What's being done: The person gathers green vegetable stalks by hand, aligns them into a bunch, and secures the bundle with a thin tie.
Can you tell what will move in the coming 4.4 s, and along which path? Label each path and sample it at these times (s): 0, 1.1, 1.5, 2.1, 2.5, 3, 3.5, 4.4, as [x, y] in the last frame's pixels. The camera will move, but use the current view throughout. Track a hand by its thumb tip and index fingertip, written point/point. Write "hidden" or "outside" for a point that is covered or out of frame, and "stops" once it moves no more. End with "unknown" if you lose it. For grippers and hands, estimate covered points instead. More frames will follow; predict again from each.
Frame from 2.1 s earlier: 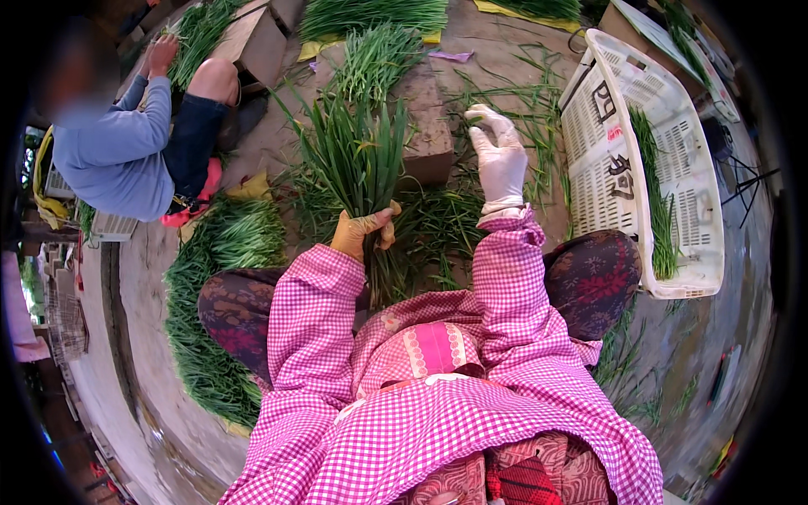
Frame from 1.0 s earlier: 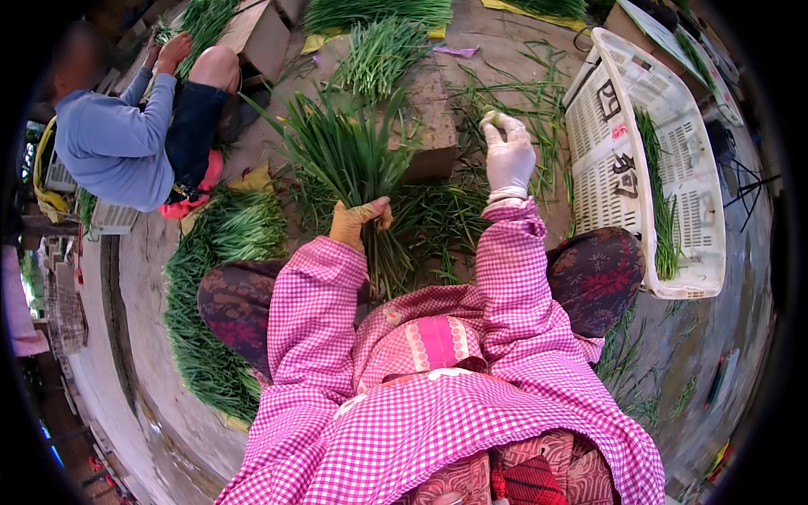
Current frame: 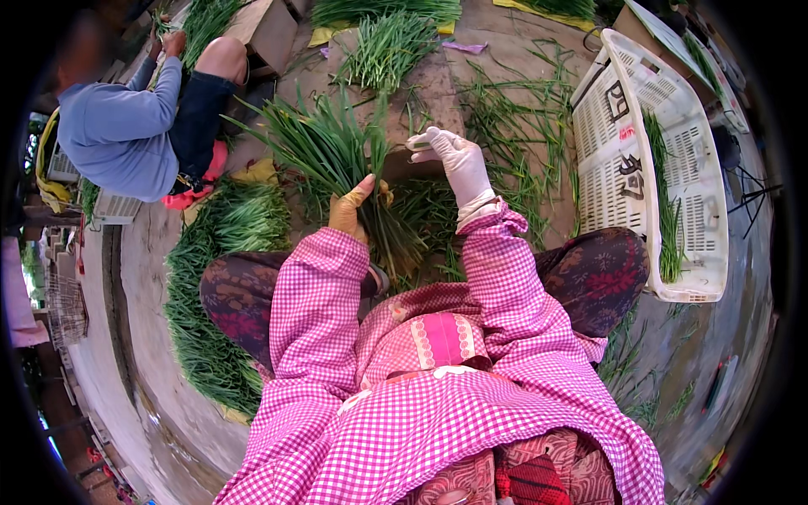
bunch of green vegetable stalks: [351, 179] [363, 179] [372, 180] [362, 178] [361, 179] [368, 179] [379, 183] [371, 181]
left hand: [366, 173]/[373, 179] [389, 189]/[393, 178] [396, 196]/[397, 186] [387, 190]/[387, 182] [386, 192]/[386, 182] [392, 194]/[393, 184] [403, 203]/[405, 195] [397, 201]/[397, 194]
right hand: [428, 129]/[416, 142] [473, 129]/[482, 127] [405, 165]/[414, 156] [405, 175]/[410, 170] [457, 126]/[447, 134] [433, 135]/[427, 150] [437, 146]/[438, 130] [397, 174]/[401, 164]

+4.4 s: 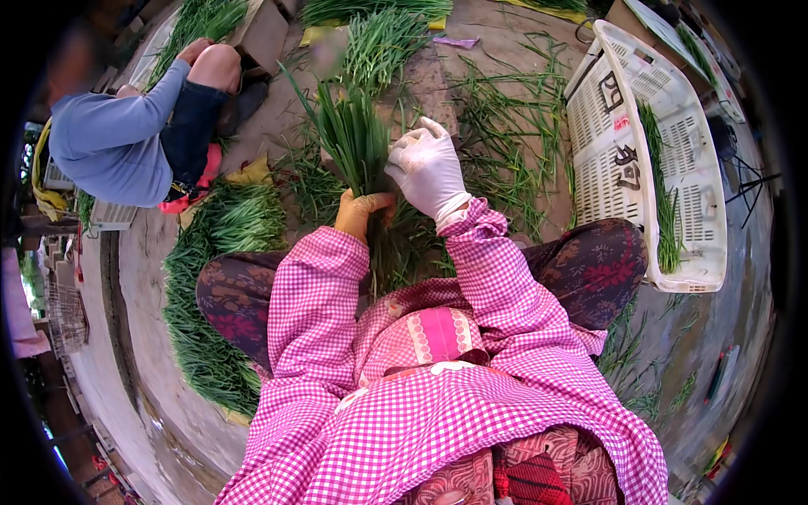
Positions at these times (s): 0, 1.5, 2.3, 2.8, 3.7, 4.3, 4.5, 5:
bunch of green vegetable stalks: [365, 178] [383, 182] [387, 186] [376, 184] [389, 179] [367, 178] stops
left hand: [392, 197]/[392, 190] [405, 206]/[407, 197] [410, 216]/[416, 208] [397, 201]/[403, 192] [411, 202]/[414, 194] [394, 192]/[391, 186] [389, 190]/[385, 182] [386, 188]/[382, 183]
right hand: [391, 171]/[395, 160] [410, 139]/[420, 127] [444, 114]/[443, 105] [408, 160]/[411, 153] [433, 124]/[434, 122] [377, 174]/[370, 167] [373, 179]/[365, 164] [369, 189]/[370, 175]

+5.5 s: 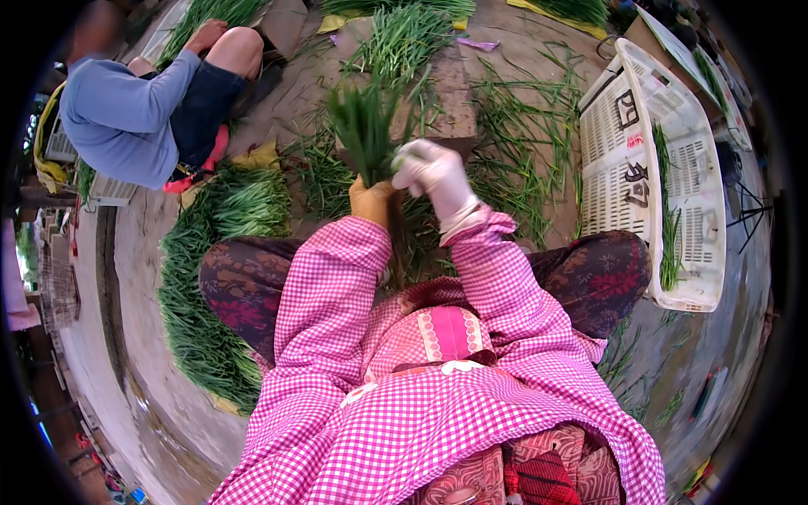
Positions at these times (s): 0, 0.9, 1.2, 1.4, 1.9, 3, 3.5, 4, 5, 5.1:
bunch of green vegetable stalks: [375, 167] [349, 171] [349, 169] [346, 167] [346, 171] [350, 179] [370, 170] [403, 170] [381, 174] [372, 173]
left hand: [398, 176]/[391, 170] [339, 158]/[348, 146] [344, 154]/[355, 138] [352, 159]/[356, 142] [358, 159]/[356, 151] [353, 163]/[357, 154] [393, 163]/[399, 169] [423, 183]/[427, 198] [390, 160]/[398, 173] [376, 154]/[391, 169]
right hand: [402, 161]/[398, 163] [389, 208]/[389, 172] [393, 219]/[386, 189] [391, 220]/[389, 192] [407, 165]/[399, 168] [452, 138]/[441, 142] [450, 131]/[447, 124] [421, 151]/[425, 124] [490, 117]/[487, 110] [468, 129]/[468, 121]

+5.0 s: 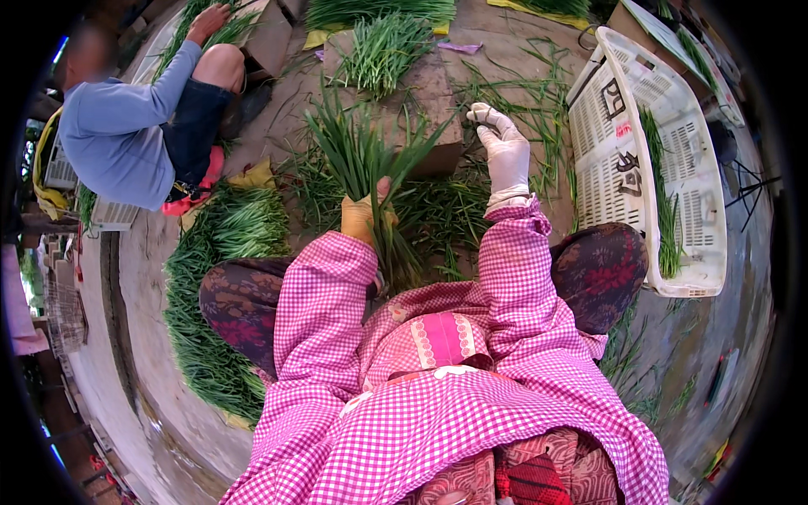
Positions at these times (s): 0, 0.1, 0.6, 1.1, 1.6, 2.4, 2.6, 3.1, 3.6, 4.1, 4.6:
bunch of green vegetable stalks: [370, 187] [361, 187] [350, 193] [354, 181] [378, 187] [380, 186] [381, 187] [377, 189] [374, 186] [377, 189] [387, 186]
left hand: [377, 172]/[387, 184] [363, 167]/[380, 181] [313, 176]/[346, 171] [378, 187]/[372, 170] [400, 197]/[400, 186] [388, 178]/[404, 195] [393, 182]/[407, 197] [397, 186]/[406, 185] [398, 188]/[396, 192] [404, 192]/[406, 192] [409, 194]/[408, 199]
right hand: [471, 121]/[468, 114] [450, 136]/[450, 127] [372, 212]/[387, 190] [376, 229]/[400, 223] [414, 145]/[419, 123] [451, 128]/[451, 128] [423, 152]/[423, 146] [473, 119]/[468, 120] [412, 163]/[421, 163] [421, 148]/[427, 122] [421, 150]/[428, 147]

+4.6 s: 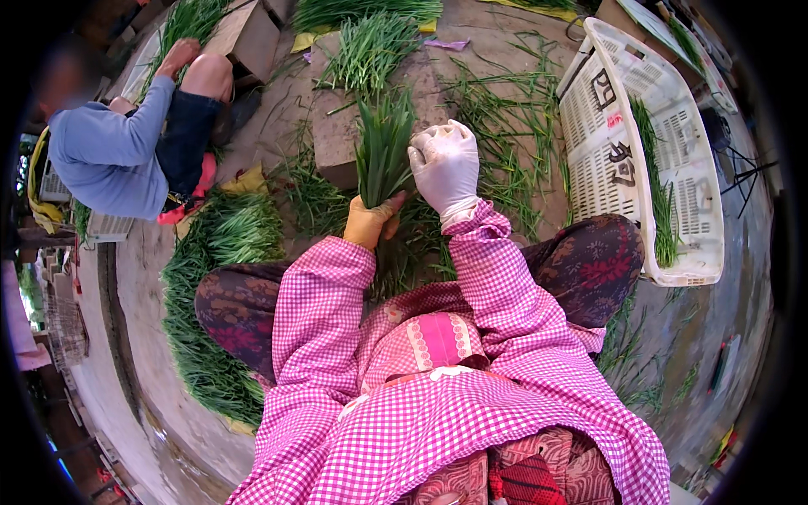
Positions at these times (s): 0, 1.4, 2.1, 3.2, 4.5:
bunch of green vegetable stalks: [377, 187] [381, 176] [317, 102] [318, 87] [323, 97]
left hand: [400, 194]/[400, 199] [400, 189]/[397, 187] [308, 118]/[311, 84] [301, 107]/[308, 70] [309, 115]/[313, 78]
right hand: [410, 150]/[417, 146] [478, 100]/[481, 82] [532, 30]/[524, 16] outside/[460, 4] [387, 73]/[397, 65]

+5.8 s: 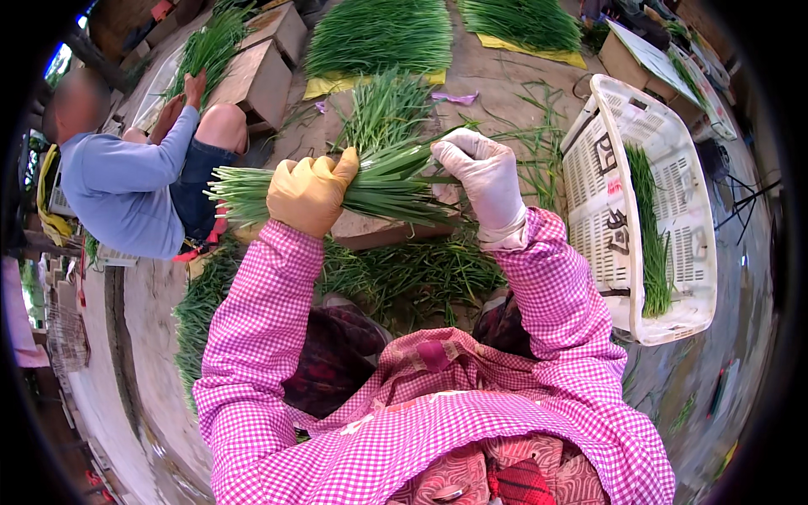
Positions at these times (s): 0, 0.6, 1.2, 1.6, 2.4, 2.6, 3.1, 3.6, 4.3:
bunch of green vegetable stalks: [343, 189] [328, 193] [331, 197] [333, 197] [343, 200] [337, 198] [343, 198] [328, 195] [314, 190]
left hand: [331, 174]/[350, 149] [304, 183]/[323, 154] [308, 182]/[326, 161] [312, 200]/[333, 162] [327, 202]/[347, 173] [322, 205]/[338, 172] [328, 201]/[345, 172] [320, 196]/[330, 169] [306, 198]/[311, 165]
right hand: [435, 146]/[427, 150] [463, 127]/[455, 143] [501, 105]/[494, 102] [483, 119]/[473, 124] [452, 140]/[449, 135] [424, 173]/[426, 161] [460, 134]/[459, 131] [410, 191]/[416, 187] [428, 193]/[428, 193]

